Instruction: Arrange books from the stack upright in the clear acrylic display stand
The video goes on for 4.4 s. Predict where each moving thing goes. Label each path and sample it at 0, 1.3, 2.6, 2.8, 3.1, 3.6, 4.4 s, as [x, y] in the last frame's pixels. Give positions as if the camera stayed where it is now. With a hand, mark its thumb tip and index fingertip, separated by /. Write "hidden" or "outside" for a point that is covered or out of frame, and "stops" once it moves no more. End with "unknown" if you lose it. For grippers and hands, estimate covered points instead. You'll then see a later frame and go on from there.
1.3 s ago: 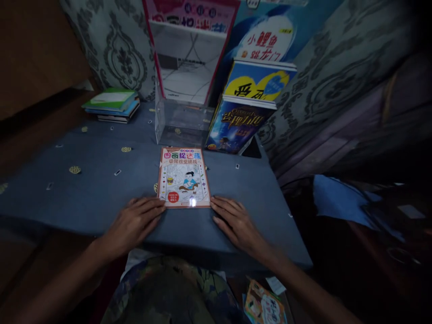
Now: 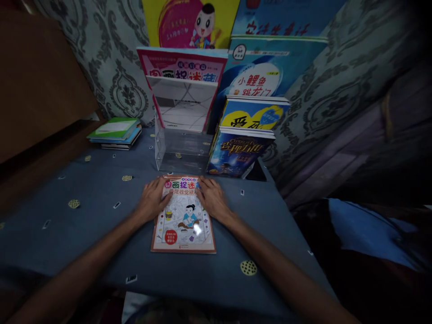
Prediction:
left hand: [170, 192]/[170, 183] [170, 180]/[170, 184] unknown
right hand: [197, 189]/[196, 180] [207, 191]/[198, 191] [209, 186]/[202, 187] [208, 186]/[202, 186] [209, 186]/[202, 187] [212, 186]/[202, 189] [206, 192]/[199, 194]

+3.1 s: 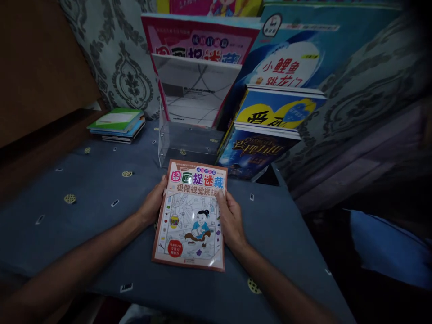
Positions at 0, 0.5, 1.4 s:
orange-bordered picture puzzle book: [192, 212] [193, 212] [185, 218]

